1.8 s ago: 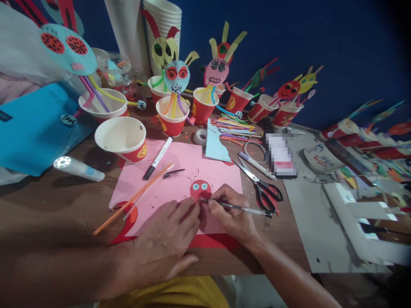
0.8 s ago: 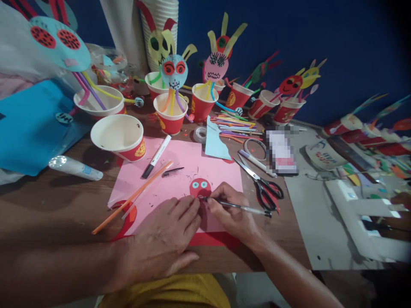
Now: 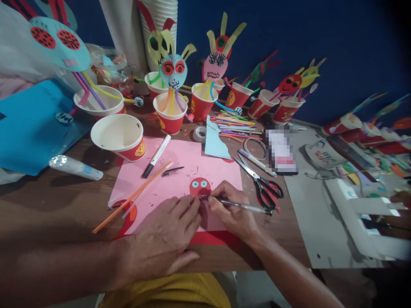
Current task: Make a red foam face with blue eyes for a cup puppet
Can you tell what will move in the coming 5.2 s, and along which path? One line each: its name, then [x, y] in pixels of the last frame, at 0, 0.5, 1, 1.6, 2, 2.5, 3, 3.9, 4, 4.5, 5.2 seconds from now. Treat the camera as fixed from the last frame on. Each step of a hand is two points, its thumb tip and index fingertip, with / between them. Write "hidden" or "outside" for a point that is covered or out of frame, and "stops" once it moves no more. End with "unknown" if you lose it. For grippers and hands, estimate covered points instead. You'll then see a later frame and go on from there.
black and clear pen: [236, 204] [237, 203] [239, 204] [239, 204] [239, 203] [240, 203] [240, 202] [265, 205] [267, 203] [239, 193] [241, 190]
right hand: [211, 198]/[214, 201] [212, 198]/[215, 201] [212, 199]/[215, 202] [213, 199]/[217, 203] [213, 198]/[216, 202] [213, 197]/[218, 202] [214, 198]/[219, 203] [245, 182]/[242, 173] [246, 178]/[240, 170] [227, 179]/[222, 172] [231, 178]/[228, 168]

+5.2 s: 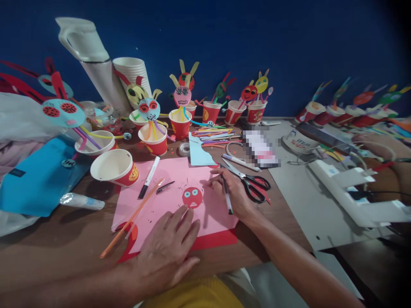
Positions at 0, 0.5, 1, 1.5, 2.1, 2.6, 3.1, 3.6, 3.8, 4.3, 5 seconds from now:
black and clear pen: [226, 190] [225, 190] [225, 191] [231, 188] [228, 188] [232, 186] [227, 188] [226, 187] [228, 185] [230, 184] [231, 180]
left hand: [197, 255]/[199, 224] [198, 257]/[199, 224] [199, 259]/[199, 225] [192, 244]/[194, 227] [186, 230]/[190, 223] [186, 230]/[190, 229] [179, 222]/[175, 232] [182, 226]/[179, 237] [181, 223]/[178, 233] [175, 216]/[176, 226] [173, 217]/[159, 234]
right hand: [215, 182]/[211, 173] [216, 181]/[211, 175] [217, 180]/[210, 175] [219, 177]/[216, 170] [217, 177]/[213, 171] [226, 172]/[219, 168] [219, 177]/[214, 170] [217, 175]/[211, 170] [215, 175]/[211, 169] [216, 172]/[213, 168] [217, 170]/[215, 164]

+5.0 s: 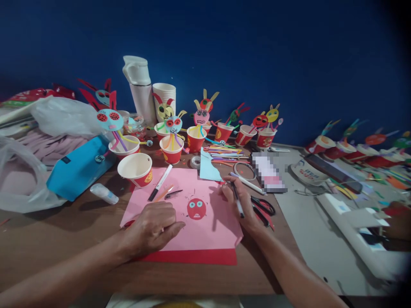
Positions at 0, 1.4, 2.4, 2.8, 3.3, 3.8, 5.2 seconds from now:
black and clear pen: [237, 198] [227, 195] [233, 182] [226, 186] [223, 194] [214, 204] [226, 190]
black pen cap: [173, 193] [173, 193] [173, 193] [175, 192] [184, 193] [193, 201] hidden
left hand: [180, 221]/[166, 234] [188, 227]/[193, 214] [144, 184]/[151, 183] [175, 196]/[176, 195] [180, 196]/[184, 196] [184, 201]/[190, 202] [173, 187]/[176, 186]
right hand: [225, 185]/[224, 180] [229, 202]/[221, 179] [231, 187]/[224, 180] [225, 191]/[219, 184] [224, 197]/[216, 190] [215, 207]/[216, 203] [235, 191]/[232, 193]

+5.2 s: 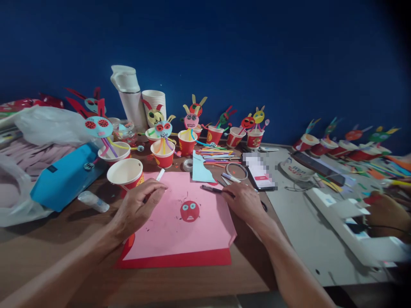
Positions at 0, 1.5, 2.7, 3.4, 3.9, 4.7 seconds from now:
orange straws: hidden [153, 196] [147, 218] stops
left hand: [163, 190]/[167, 190] [161, 195]/[164, 193] [159, 190]/[156, 199] [166, 241]/[168, 233] [168, 288]/[179, 277] [162, 274]/[173, 264]
right hand: [226, 191]/[225, 193] [205, 198]/[195, 199] [213, 180]/[213, 183] [202, 235]/[204, 216] [198, 256]/[202, 236] [199, 234]/[201, 232]

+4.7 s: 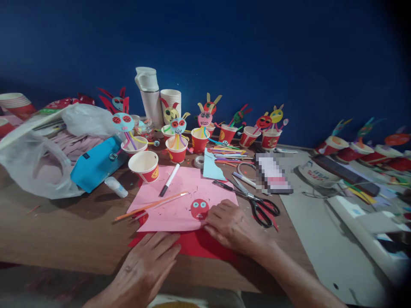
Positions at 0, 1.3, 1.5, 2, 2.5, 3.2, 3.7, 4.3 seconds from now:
light blue paper scrap: [211, 169] [211, 169] [213, 166] [200, 181] [196, 208] [205, 183] [207, 195] [185, 170]
pink paper sheet: [184, 201] [188, 210] stops
left hand: [171, 256]/[181, 250] [210, 174]/[206, 166] [210, 168]/[205, 164] [195, 174]/[197, 162] [188, 194]/[196, 185] [181, 177]/[186, 172] [206, 190]/[209, 205] [187, 174]/[185, 180]
right hand: [207, 226]/[209, 225] [205, 227]/[207, 223] [204, 226]/[208, 223] [214, 209]/[214, 212] unknown

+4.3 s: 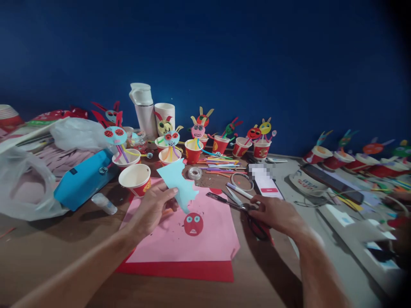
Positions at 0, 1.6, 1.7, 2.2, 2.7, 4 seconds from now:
light blue paper scrap: [179, 183] [172, 174] [174, 179] [188, 192] [183, 197] [184, 187]
black-handled scissors: [249, 211] [266, 178] [238, 177] [213, 193] [215, 193] [220, 193]
left hand: [180, 189]/[178, 194] [177, 187]/[177, 196] [178, 188]/[178, 195] [191, 202]/[190, 207] [198, 218]/[198, 222] [181, 192]/[174, 209]
right hand: [252, 208]/[252, 204] [260, 190]/[245, 180] [229, 188]/[226, 179] [204, 211]/[205, 196] [204, 213]/[206, 198] [212, 209]/[212, 194]

